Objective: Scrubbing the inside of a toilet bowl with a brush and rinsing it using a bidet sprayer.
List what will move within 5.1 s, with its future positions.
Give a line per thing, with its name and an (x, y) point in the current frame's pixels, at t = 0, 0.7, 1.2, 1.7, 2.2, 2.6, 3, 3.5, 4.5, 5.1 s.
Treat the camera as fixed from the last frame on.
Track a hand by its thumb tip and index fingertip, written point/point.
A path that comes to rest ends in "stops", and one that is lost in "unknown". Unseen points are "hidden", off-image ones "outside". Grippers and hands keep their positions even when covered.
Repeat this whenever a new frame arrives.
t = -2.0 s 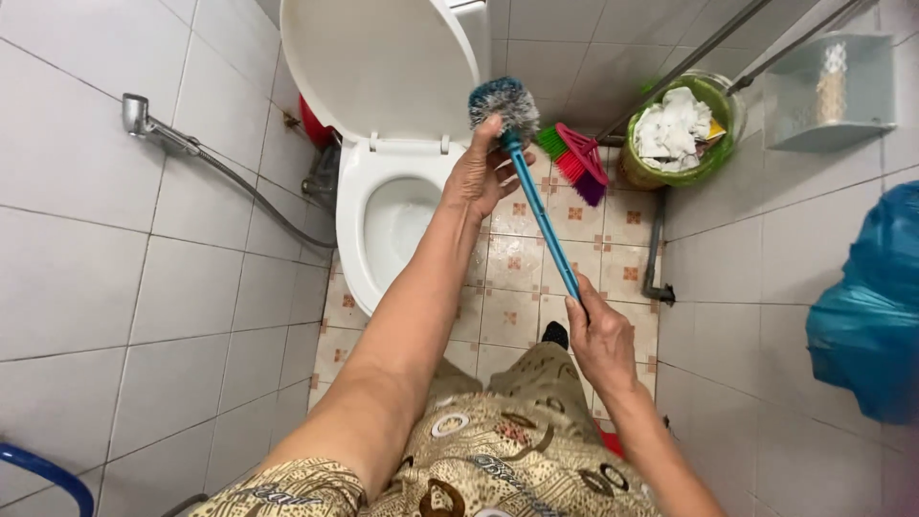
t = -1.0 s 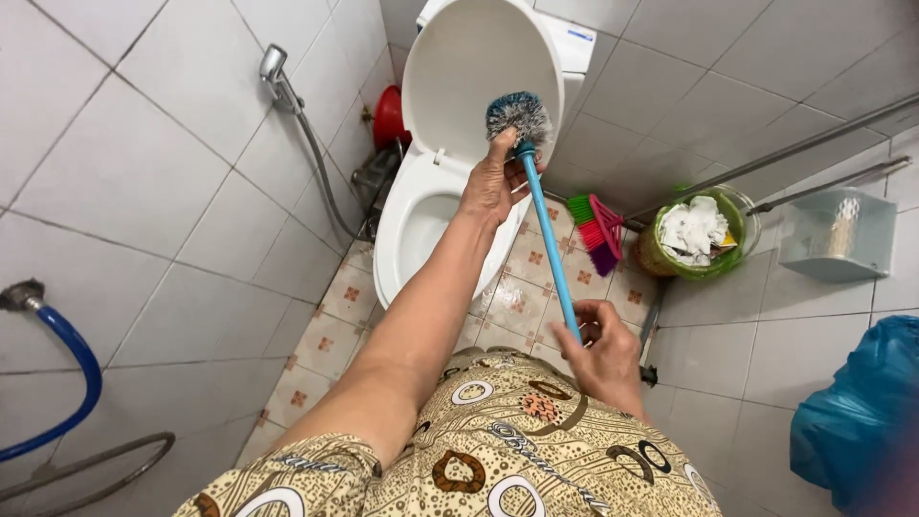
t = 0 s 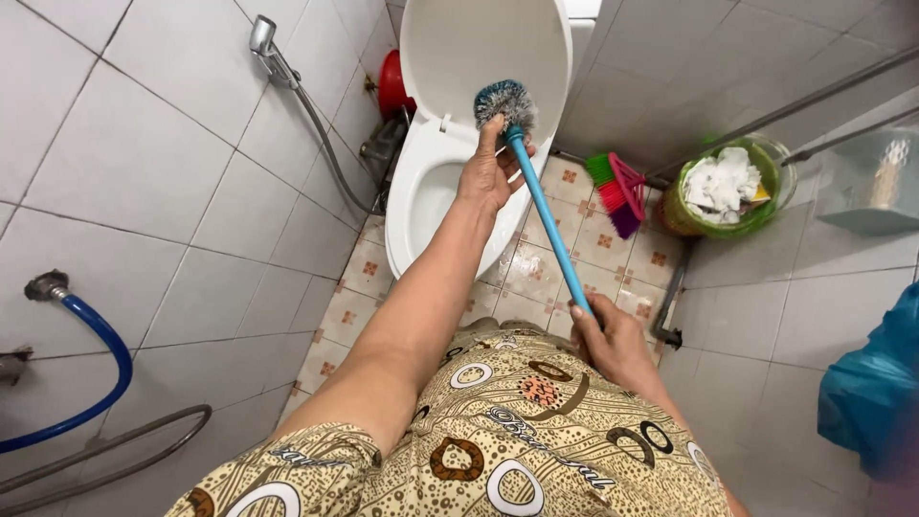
blue toilet brush: (543, 207) (565, 201) (546, 219) (525, 228) (486, 245) (502, 249) (530, 241) (544, 233) (530, 214) (537, 211)
left hand: (498, 119)/(513, 134) (538, 144)/(531, 145) (521, 140)/(520, 158) (492, 148)/(497, 161) (432, 171)/(443, 182) (454, 181)/(460, 192) (512, 193)/(509, 202) (456, 349)/(432, 323) (447, 374)/(424, 355) (442, 372)/(421, 354)
right hand: (575, 317)/(567, 308) (593, 304)/(579, 303) (588, 310)/(587, 301) (572, 318)/(560, 318) (533, 322)/(534, 302) (555, 313)/(539, 317) (566, 311)/(559, 302) (550, 283)/(541, 284) (532, 268)/(528, 272) (545, 261)/(545, 266)

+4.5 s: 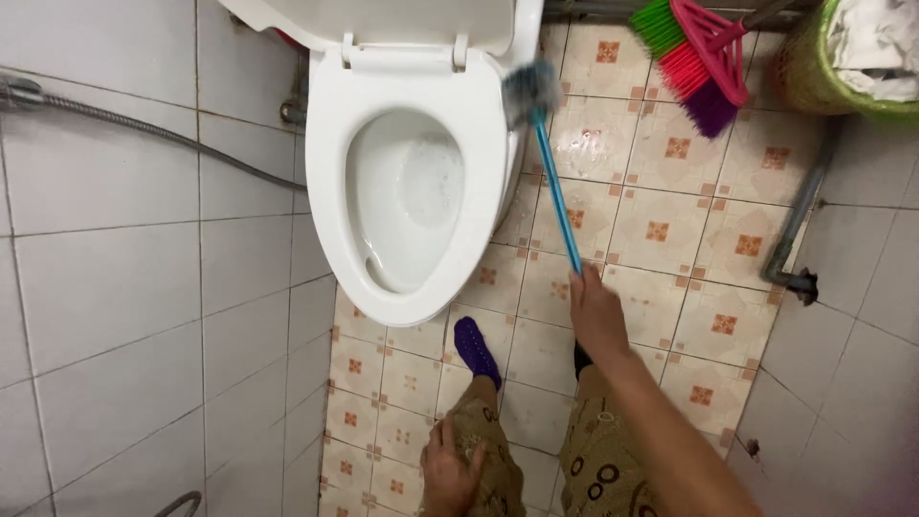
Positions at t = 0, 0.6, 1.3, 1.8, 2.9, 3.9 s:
blue toilet brush: (554, 181) (565, 180) (555, 201) (552, 239) (561, 193) (546, 148)
left hand: (484, 443)/(448, 416) (478, 433)/(446, 410) (476, 434)/(447, 406) (479, 431)/(451, 407) (482, 423)/(453, 401) (517, 436)/(489, 423)
right hand: (575, 285)/(570, 285) (595, 281)/(598, 278) (573, 303)/(576, 292) (566, 332)/(574, 312) (567, 292)/(576, 271) (606, 241)/(611, 212)

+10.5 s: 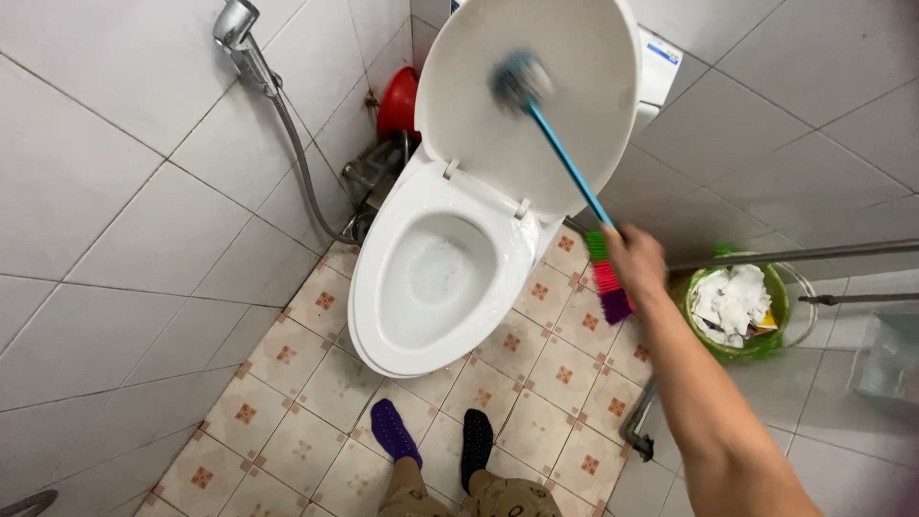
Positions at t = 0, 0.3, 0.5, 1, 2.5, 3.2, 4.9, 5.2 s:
blue toilet brush: (563, 155) (588, 162) (486, 116) (554, 235) (477, 181) (567, 260) (629, 181) (535, 102)
right hand: (601, 228)/(607, 236) (631, 242)/(642, 258) (538, 187)/(550, 213) (589, 284)/(606, 295) (517, 233)/(538, 243) (584, 314)/(599, 335) (652, 268)/(647, 285) (573, 186)/(580, 206)

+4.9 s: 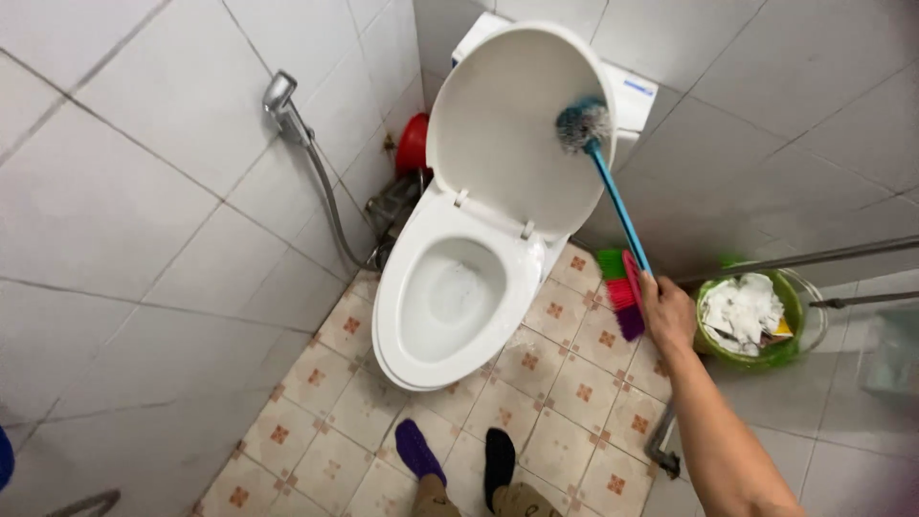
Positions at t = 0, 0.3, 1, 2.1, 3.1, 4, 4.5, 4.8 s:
blue toilet brush: (615, 198) (526, 139) (573, 280) (579, 288) (562, 290) (560, 330) (553, 325) (544, 313)
right hand: (643, 274)/(645, 292) (566, 208)/(577, 225) (598, 327)/(614, 341) (610, 359)/(608, 348) (569, 338)/(570, 366) (547, 375)/(530, 404) (543, 372)/(527, 398) (537, 364)/(516, 388)

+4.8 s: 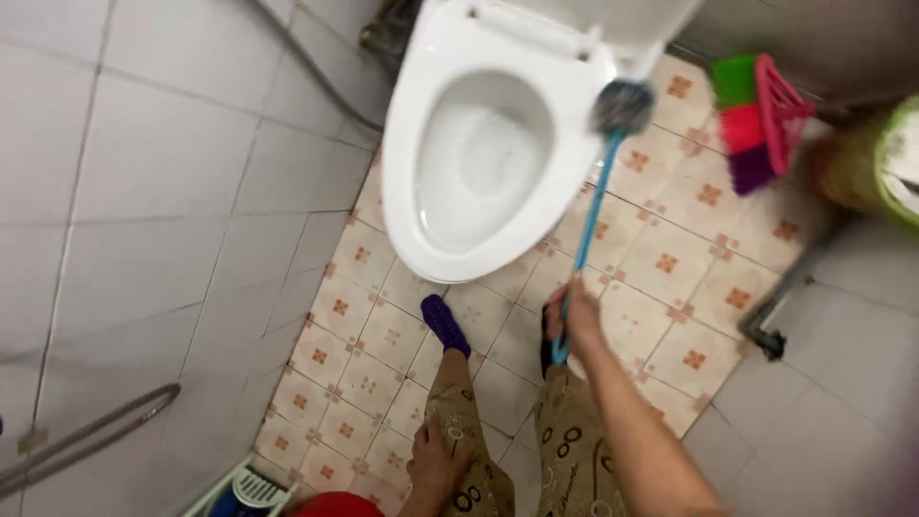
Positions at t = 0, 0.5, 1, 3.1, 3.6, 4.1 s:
blue toilet brush: (595, 205) (454, 136) (456, 138) (338, 88) stops
left hand: (468, 442)/(434, 416) (421, 430)/(395, 416) (406, 421)/(382, 408) unknown
right hand: (580, 272)/(551, 302) (462, 197)/(475, 226) (474, 188)/(505, 207) (317, 96)/(328, 98) outside outside

